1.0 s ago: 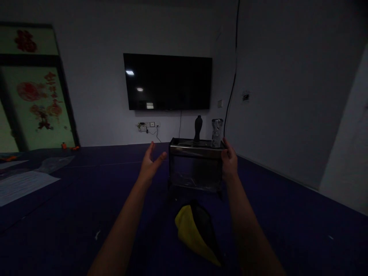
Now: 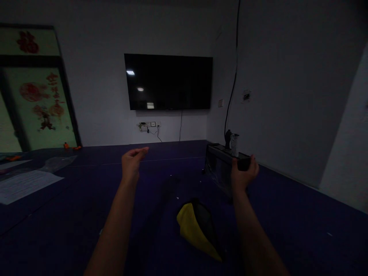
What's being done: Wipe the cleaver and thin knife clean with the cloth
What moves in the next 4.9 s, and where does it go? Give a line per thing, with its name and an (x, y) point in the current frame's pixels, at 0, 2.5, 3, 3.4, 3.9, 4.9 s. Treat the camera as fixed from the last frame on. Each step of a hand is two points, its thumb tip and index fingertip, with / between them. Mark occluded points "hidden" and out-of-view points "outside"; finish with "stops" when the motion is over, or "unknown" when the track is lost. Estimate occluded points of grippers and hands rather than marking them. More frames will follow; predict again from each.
yellow and grey cloth: (198, 227) (243, 190) (252, 213) stops
left hand: (148, 149)/(146, 150) (140, 143)/(142, 152) (135, 140)/(146, 152) (156, 143)/(170, 166) (197, 180)/(190, 183) (199, 182)/(193, 178)
right hand: (233, 159)/(252, 155) (250, 169)/(250, 168) (249, 169)/(251, 174) (192, 154)/(182, 160) (167, 162)/(162, 173) (168, 166)/(164, 171)

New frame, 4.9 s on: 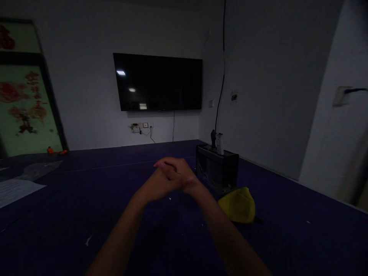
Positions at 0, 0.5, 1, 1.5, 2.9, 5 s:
black knife holder rack: (216, 169) (216, 169) (216, 169) (215, 169) (162, 169) (120, 175)
steel cleaver with patterned handle: (220, 146) (220, 146) (220, 145) (219, 145) (187, 137) (126, 144)
left hand: (189, 180)/(184, 176) (145, 149)/(147, 152) (128, 143)/(131, 152) (128, 142)/(133, 152) (135, 147)/(138, 141) (108, 149)/(92, 146)
right hand: (158, 165)/(154, 171) (204, 143)/(200, 147) (218, 155)/(241, 150) (218, 156)/(236, 151) (197, 144)/(199, 130) (227, 178)/(227, 174)

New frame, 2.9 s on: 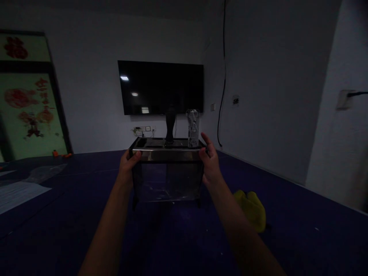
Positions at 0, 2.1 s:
black knife holder rack: (168, 172) (126, 178)
yellow and grey cloth: (252, 210) (237, 207)
steel cleaver with patterned handle: (192, 141) (132, 148)
left hand: (141, 151)/(143, 145) (115, 153)/(100, 150)
right hand: (201, 148)/(203, 134) (232, 182)/(232, 178)

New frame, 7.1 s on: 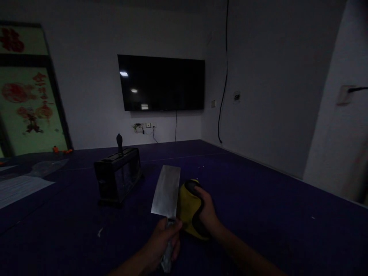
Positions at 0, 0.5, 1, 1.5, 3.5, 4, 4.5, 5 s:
yellow and grey cloth: (191, 209) (187, 203) (182, 199) (181, 201) hidden (186, 196) (180, 202) (182, 203)
steel cleaver with patterned handle: (167, 201) (168, 197) (169, 195) (168, 194) (170, 196) (171, 197) (169, 193) (170, 191)
left hand: (180, 220)/(177, 230) (180, 222)/(176, 229) (179, 223)/(176, 227) (180, 225)/(175, 222) (181, 233)/(172, 225) (182, 237)/(174, 227) (181, 234)/(173, 227) (180, 233)/(177, 224)
right hand: (191, 199)/(189, 190) (189, 210)/(183, 208) (186, 210)/(179, 205) (186, 217)/(177, 213) unknown

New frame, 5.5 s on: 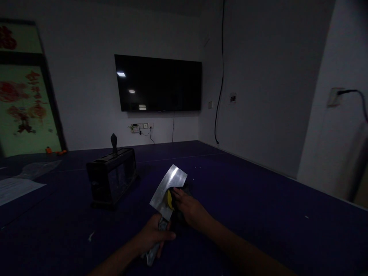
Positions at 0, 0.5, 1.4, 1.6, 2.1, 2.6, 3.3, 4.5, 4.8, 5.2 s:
yellow and grey cloth: (175, 199) (189, 186) (177, 198) (175, 202) (175, 204) (175, 204) (186, 185) (175, 206) (175, 206) (173, 198)
steel cleaver with patterned handle: (165, 196) (169, 200) (165, 197) (168, 190) (169, 189) (171, 190) (172, 203) (173, 190) (173, 190) (170, 200)
left hand: (177, 237)/(168, 229) (177, 242)/(169, 231) (178, 238)/(169, 230) (179, 238)/(170, 231) (179, 239)/(173, 227) (178, 241)/(171, 231) (177, 244)/(173, 235) (175, 240)/(175, 230) (176, 240)/(174, 233) (177, 243)/(173, 235)
right hand: (181, 208)/(170, 203) (195, 194)/(185, 184) (181, 209)/(170, 202) (179, 216)/(166, 208) (177, 224)/(161, 214) (177, 220)/(163, 212) (193, 194)/(182, 186) (177, 225)/(162, 218) (176, 223)/(161, 217) (180, 210)/(167, 202)

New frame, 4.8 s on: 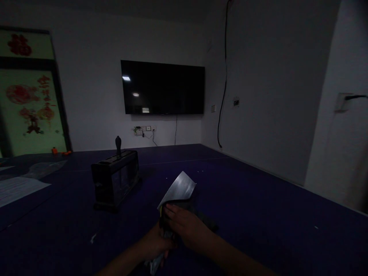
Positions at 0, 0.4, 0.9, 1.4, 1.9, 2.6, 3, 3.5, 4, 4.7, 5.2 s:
yellow and grey cloth: (177, 210) (175, 203) (190, 187) (184, 195) (182, 207) (190, 186) (193, 185) (191, 189) (192, 190) (193, 186) (189, 192)
steel cleaver with patterned handle: (175, 194) (172, 204) (176, 210) (173, 210) (185, 190) (177, 212) (177, 210) (173, 206) (173, 205) (178, 213) (172, 205)
left hand: (177, 247)/(176, 239) (178, 249)/(175, 240) (176, 253)/(175, 244) (176, 251)/(175, 242) (176, 252)/(174, 248) (176, 256)/(175, 248) (177, 255)/(175, 247) (176, 249)/(174, 240) (177, 246)/(173, 237) (175, 256)/(174, 250) (175, 245)/(172, 236)
right hand: (177, 229)/(163, 222) (182, 215)/(169, 206) (198, 198)/(186, 188) (188, 207)/(176, 200) (175, 226)/(161, 218) (197, 196)/(185, 187) (200, 195)/(188, 186) (199, 200)/(187, 189) (199, 201)/(187, 189) (199, 197)/(188, 188) (196, 201)/(183, 191)

